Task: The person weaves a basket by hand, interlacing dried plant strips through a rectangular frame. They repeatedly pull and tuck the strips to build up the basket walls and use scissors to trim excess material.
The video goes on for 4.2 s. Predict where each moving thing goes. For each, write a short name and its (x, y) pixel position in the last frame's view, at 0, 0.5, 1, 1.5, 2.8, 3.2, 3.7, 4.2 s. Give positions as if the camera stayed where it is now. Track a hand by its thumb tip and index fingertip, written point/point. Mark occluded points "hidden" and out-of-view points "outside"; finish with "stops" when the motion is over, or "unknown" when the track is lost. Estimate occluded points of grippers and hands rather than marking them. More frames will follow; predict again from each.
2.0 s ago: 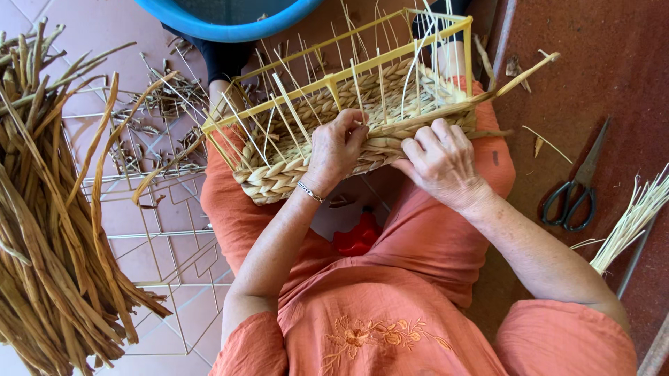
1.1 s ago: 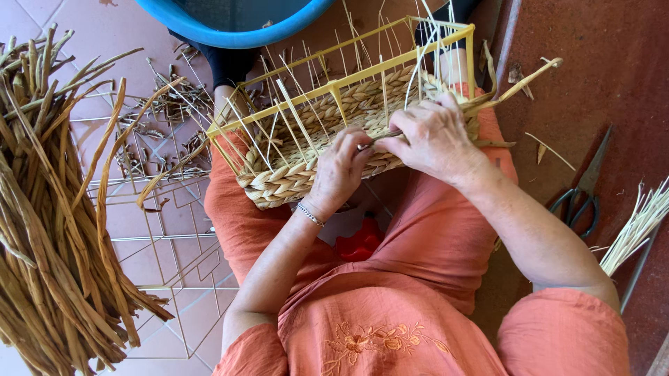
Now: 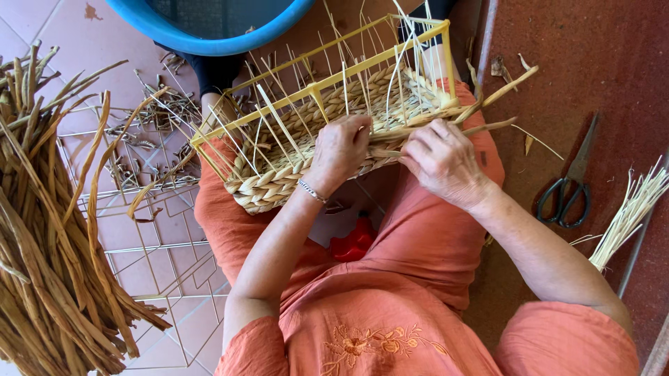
woven basket with yellow rectangular frame: (329, 121) (329, 121) (331, 122) (329, 123) (329, 125) (331, 126) (335, 114) (316, 118)
left hand: (366, 128)/(368, 119) (385, 158)/(374, 143) (371, 152)/(370, 146) (370, 130)/(347, 100) (379, 150)/(378, 143) (382, 125)/(373, 115) (240, 162)/(225, 150) (203, 128)/(195, 115)
right hand: (399, 157)/(407, 150) (398, 125)/(413, 133) (384, 134)/(404, 125) (427, 101)/(433, 96) (399, 124)/(425, 116) (424, 141)/(446, 136) (437, 110)/(465, 108) (421, 128)/(438, 123)

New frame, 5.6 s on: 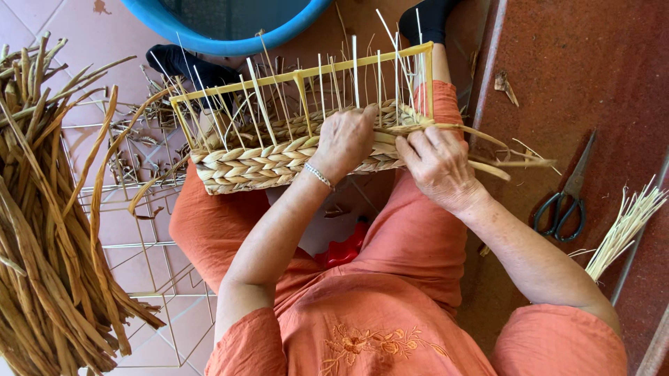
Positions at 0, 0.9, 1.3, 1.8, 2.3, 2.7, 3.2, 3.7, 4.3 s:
left hand: (366, 125)/(371, 114) (376, 129)/(377, 117) (370, 129)/(365, 126) (376, 122)/(377, 87) (392, 141)/(401, 113) (391, 136)/(392, 130) (397, 126)/(404, 117) (386, 127)/(381, 123) (396, 120)/(394, 124)
right hand: (406, 146)/(402, 138) (408, 119)/(419, 116) (393, 132)/(415, 129) (409, 159)/(421, 145) (422, 120)/(428, 114) (424, 121)/(440, 129) (449, 101)/(431, 128) (406, 135)/(427, 138) (434, 168)/(429, 147)

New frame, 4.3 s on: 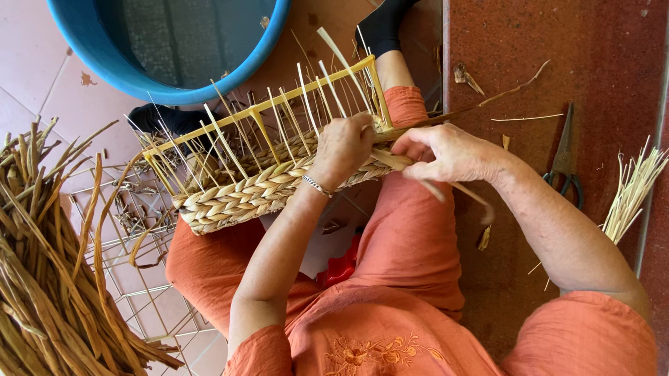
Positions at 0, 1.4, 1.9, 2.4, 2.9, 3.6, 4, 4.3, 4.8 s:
woven basket with yellow rectangular frame: (278, 156) (279, 154) (283, 151) (281, 159) (280, 155) (284, 146) (281, 158) (289, 139) (296, 143)
left hand: (367, 129)/(367, 133) (376, 121)/(365, 104) (376, 134)/(388, 117) (373, 131)/(365, 108) (378, 117)/(381, 118) (395, 109)/(387, 119) (366, 130)/(362, 142) (317, 139)/(320, 155) (239, 197)/(242, 193)
right hand: (409, 168)/(401, 149) (399, 132)/(409, 125) (431, 147)/(436, 137) (391, 114)/(390, 103) (385, 94)/(378, 87) (463, 89)/(451, 90) (436, 98)/(430, 100) (420, 95)/(416, 90) (385, 139)/(388, 142)

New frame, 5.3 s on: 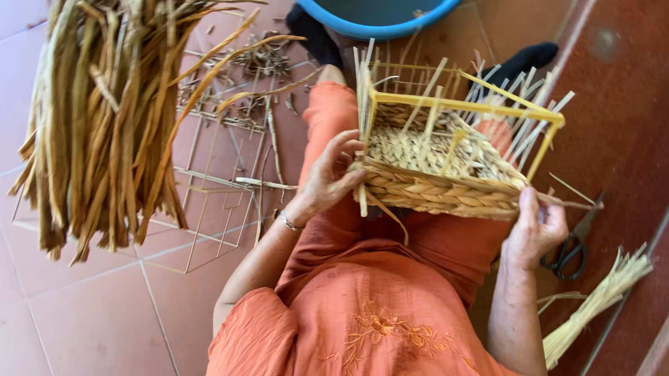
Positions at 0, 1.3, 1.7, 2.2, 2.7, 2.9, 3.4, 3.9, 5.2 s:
woven basket with yellow rectangular frame: (447, 146) (452, 154) (452, 154) (452, 154) (461, 154) (464, 154) (459, 153) (465, 157) (456, 165)
wide golden dried plant strip: hidden (376, 176) (532, 253) (486, 233) (468, 210) (470, 210) (458, 206) (489, 215) (466, 236)
left hand: (363, 174)/(356, 135) (346, 249)/(352, 234) (412, 243)/(429, 220) (384, 253)/(387, 227) (372, 172)/(377, 156) (367, 175)/(380, 166) (371, 180)/(377, 173) (375, 192)/(382, 179) (404, 200)/(395, 189)
right hand: (530, 193)/(534, 195) (406, 224)/(381, 178) (630, 285)/(644, 271) (438, 225)/(441, 221) (399, 180)/(399, 172) (392, 184)/(389, 175) (364, 216)/(366, 201) (400, 170)/(396, 165) (422, 184)/(424, 186)

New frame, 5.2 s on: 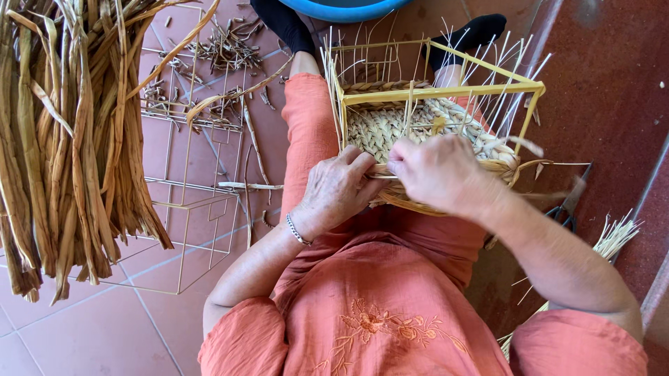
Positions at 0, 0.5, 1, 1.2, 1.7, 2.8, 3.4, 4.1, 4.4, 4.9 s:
woven basket with yellow rectangular frame: (431, 134) (431, 130) (428, 129) (424, 130) (423, 127) (413, 127) (413, 125) (418, 126) (409, 125) (418, 114)
wide golden dried plant strip: (444, 212) (461, 206) (479, 209) (476, 208) (536, 169) (499, 158) (511, 152) (516, 167) (458, 187) (483, 187)
left hand: (378, 180)/(368, 169) (354, 180)/(359, 171) (368, 166)/(374, 138) (376, 161)/(381, 148) (371, 190)/(388, 162) (370, 158)/(377, 131) (393, 193)/(398, 167) (384, 181)/(391, 166) (388, 164)/(388, 132) (228, 171)/(229, 172)
right hand: (396, 160)/(398, 162) (381, 167)/(403, 167) (389, 180)/(406, 173) (387, 209)/(402, 196) (414, 168)/(419, 162) (406, 191)/(424, 173) (428, 171)/(430, 167) (414, 168)/(433, 167) (469, 177)/(483, 178) (528, 172)/(530, 168)

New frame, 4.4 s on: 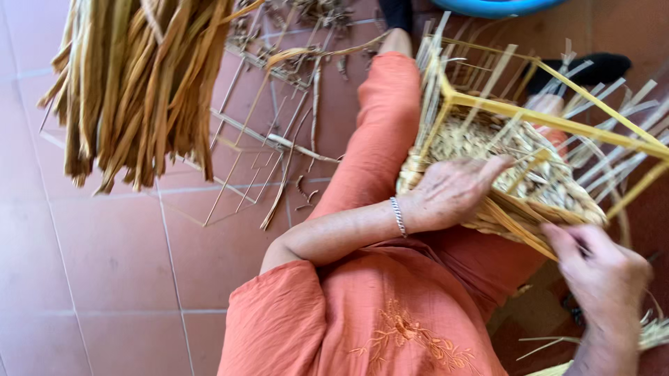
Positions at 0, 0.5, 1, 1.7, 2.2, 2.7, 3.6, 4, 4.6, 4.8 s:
woven basket with yellow rectangular frame: (512, 157) (512, 148) (507, 147) (532, 166) (532, 166) (539, 174) (515, 164) (512, 165) (509, 164) (495, 161)
wide golden dried plant strip: (528, 236) (551, 246) (551, 246) (551, 246) (551, 246) (551, 246) (549, 265) (550, 272) (572, 179) (558, 166)
long pale tan dried plant strip: (316, 110) (316, 110) (322, 104) (344, 103) (485, 223) outside (622, 261) (603, 256) outside (620, 249)
whitish dried plant strip with thick cut end: (298, 148) (306, 140) (323, 160) (310, 160) (395, 203) (407, 211) (432, 230) stops
left hand: (491, 189)/(513, 158) (299, 125)/(300, 126) (316, 145)/(311, 139) (327, 216)/(321, 215) (395, 262)/(391, 258) (439, 212)/(451, 202) (478, 220)/(490, 217) (498, 199)/(531, 165) (497, 205)/(516, 193) (490, 199)/(503, 178)
right hand: (555, 233)/(567, 240) (616, 253)/(617, 250) (597, 253)/(600, 246) (369, 194)/(377, 150) (525, 176)/(498, 172) outside (503, 211)/(524, 219) (506, 250)/(534, 244) (582, 233)/(593, 236) (527, 209)/(532, 199)

